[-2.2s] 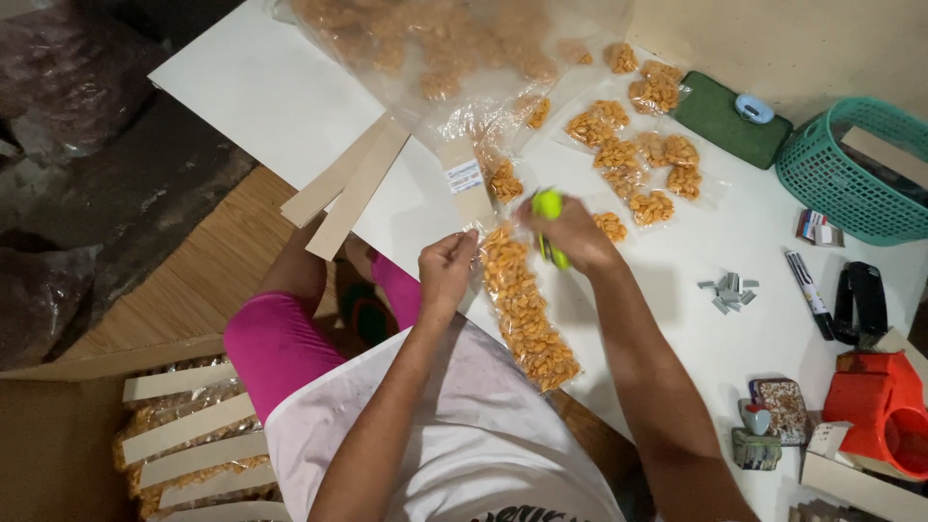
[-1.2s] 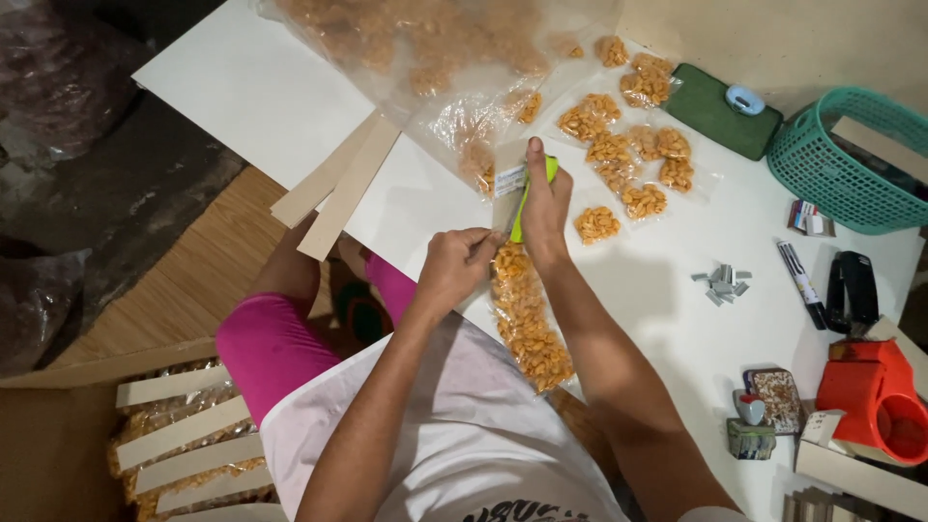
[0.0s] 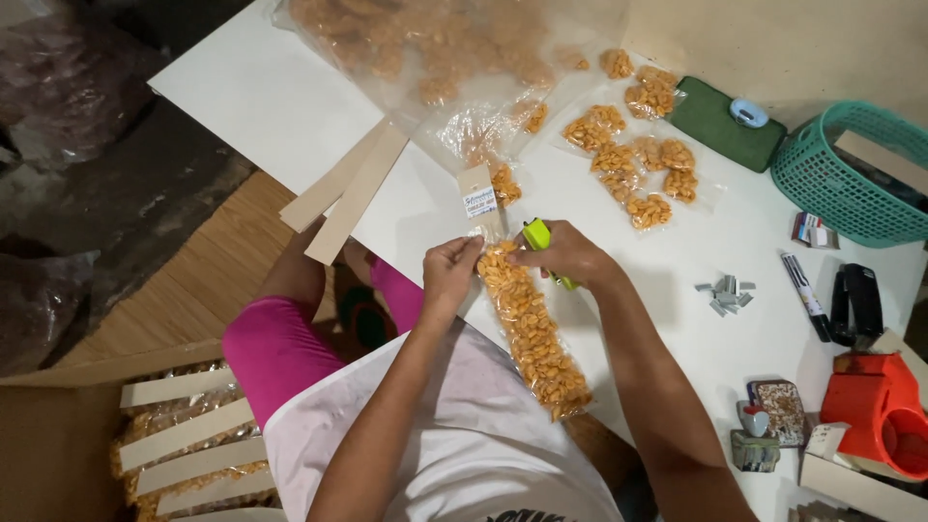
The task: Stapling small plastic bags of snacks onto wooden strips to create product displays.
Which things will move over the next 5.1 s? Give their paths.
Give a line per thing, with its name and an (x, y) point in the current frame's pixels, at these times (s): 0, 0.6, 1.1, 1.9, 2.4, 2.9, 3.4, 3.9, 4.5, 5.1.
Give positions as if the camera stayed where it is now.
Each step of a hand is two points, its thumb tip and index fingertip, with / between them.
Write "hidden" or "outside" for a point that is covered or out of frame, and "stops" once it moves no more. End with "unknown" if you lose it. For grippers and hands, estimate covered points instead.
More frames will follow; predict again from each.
lime green stapler: (545, 249) (536, 200) (690, 197) (552, 249) (546, 198) (558, 216) (620, 300) (604, 298) (578, 254) (536, 211)
labeled strip filled with snack bags: (522, 304) (534, 307) (524, 320) (530, 319) (541, 320) (526, 332) (58, 467) hidden hidden hidden
labeled wooden strip: (357, 193) (357, 193) (357, 193) (357, 193) (357, 193) (357, 193) (357, 193) (357, 193) (388, 227) (303, 164)
small snack bag: (500, 262) (522, 266) (504, 275) hidden hidden hidden hidden hidden hidden hidden
small snack bag: (648, 212) (648, 212) (586, 233) (505, 260) (527, 265) (515, 288) (27, 496) hidden hidden hidden
small snack bag: (503, 184) (503, 184) (503, 184) (503, 184) (503, 184) (503, 184) (503, 184) (503, 184) (503, 184) (506, 216)
left hand: (484, 238)/(487, 241) (508, 244)/(516, 244) (479, 252)/(482, 255) (486, 237)/(491, 239) (510, 243)/(517, 242) (478, 275)/(489, 274) (17, 505)/(48, 483) (257, 405)/(260, 374) (378, 278)/(377, 272) (382, 271)/(383, 270)
right hand: (507, 258)/(520, 246) (535, 147)/(525, 182) (662, 192)/(685, 195) (512, 254)/(523, 246) (544, 143)/(521, 180) (550, 188)/(560, 187) (614, 255)/(608, 278) (593, 258)/(591, 276) (552, 248)/(562, 262) (517, 224)/(521, 212)

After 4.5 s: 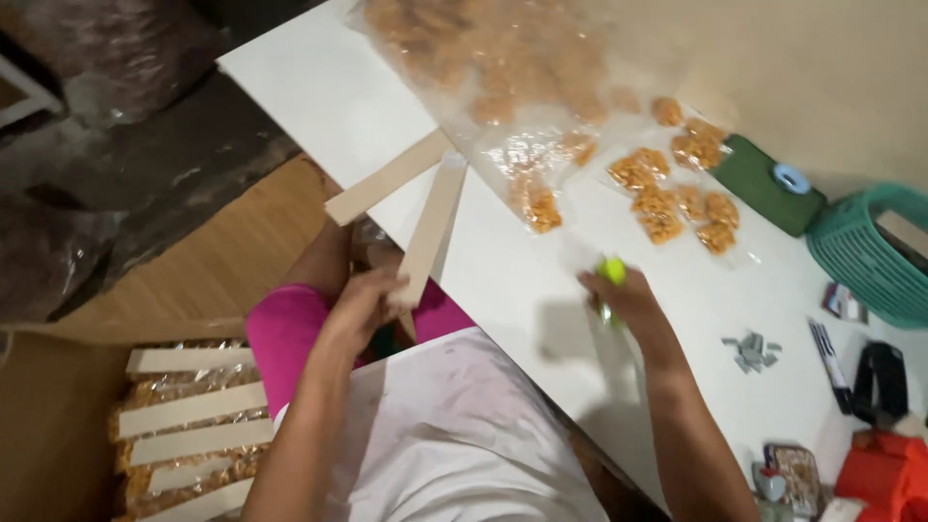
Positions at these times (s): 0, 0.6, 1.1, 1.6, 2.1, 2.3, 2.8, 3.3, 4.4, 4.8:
lime green stapler: (610, 284) (578, 236) (562, 257) (583, 245) (574, 227) (560, 228) (649, 214) (573, 274) (568, 285) (605, 230)
labeled wooden strip: (431, 229) (362, 156) (478, 130) (492, 153) (553, 142) (529, 144) (478, 191) (479, 166) (479, 172) (563, 155)
small snack bag: (542, 212) (548, 236) (521, 297) (517, 292) (543, 290) (532, 284) (507, 301) (521, 300) hidden hidden
small snack bag: hidden hidden hidden hidden (667, 202) (667, 202) (619, 220) (523, 278) (519, 285) (546, 289)
left hand: (414, 277)/(412, 271) (419, 271)/(419, 270) (494, 248)/(494, 240) (507, 270)/(510, 269) (528, 273)/(534, 275) (515, 273)/(519, 271) (486, 269)/(484, 261) (497, 264)/(504, 256) (507, 257)/(509, 261) (541, 267)/(541, 267)
right hand: (585, 275)/(593, 289) (558, 246)/(562, 234) (518, 262)/(528, 249) (579, 213)/(564, 224) (575, 169)/(562, 202) (556, 185)/(556, 207) (630, 231)/(638, 224) (535, 272)/(546, 267) (534, 278)/(544, 273) (626, 189)/(597, 213)

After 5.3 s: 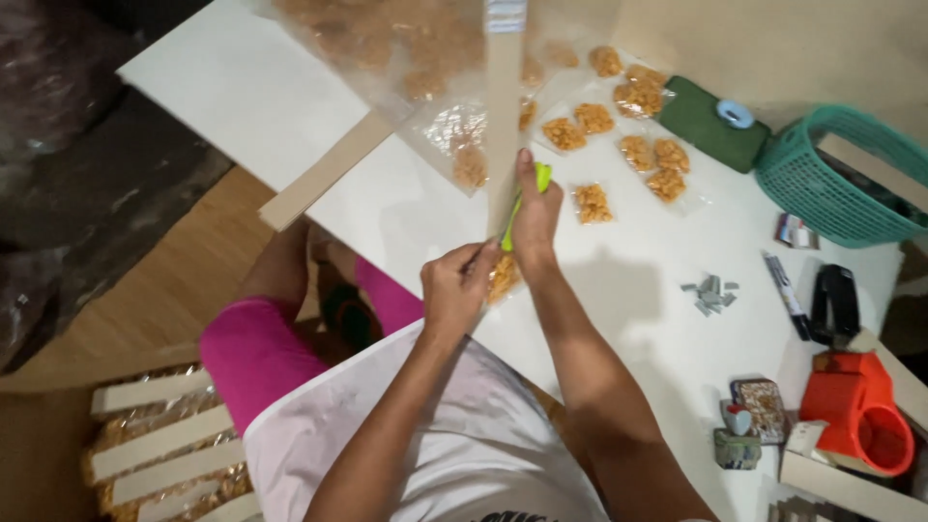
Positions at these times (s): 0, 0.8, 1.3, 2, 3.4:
lime green stapler: (525, 204) (558, 227) (515, 239) (513, 202) (504, 285)
labeled wooden strip: (503, 123) (419, 174) (421, 152) (472, 139) (443, 173)
small snack bag: (502, 273) (482, 275) hidden hidden hidden
small snack bag: (592, 203) (527, 256) (473, 265) (500, 270) hidden
small snack bag: (666, 184) (666, 184) (666, 184) (666, 184) (476, 261)
left hand: (493, 250)/(496, 252) (449, 251)/(446, 243) (457, 244)/(463, 245) (481, 257)/(488, 257) (456, 250)/(462, 243)
right hand: (518, 145)/(511, 176) (524, 248)/(524, 221) (484, 251)/(487, 228) (503, 154)/(496, 184) (496, 273)/(498, 269)

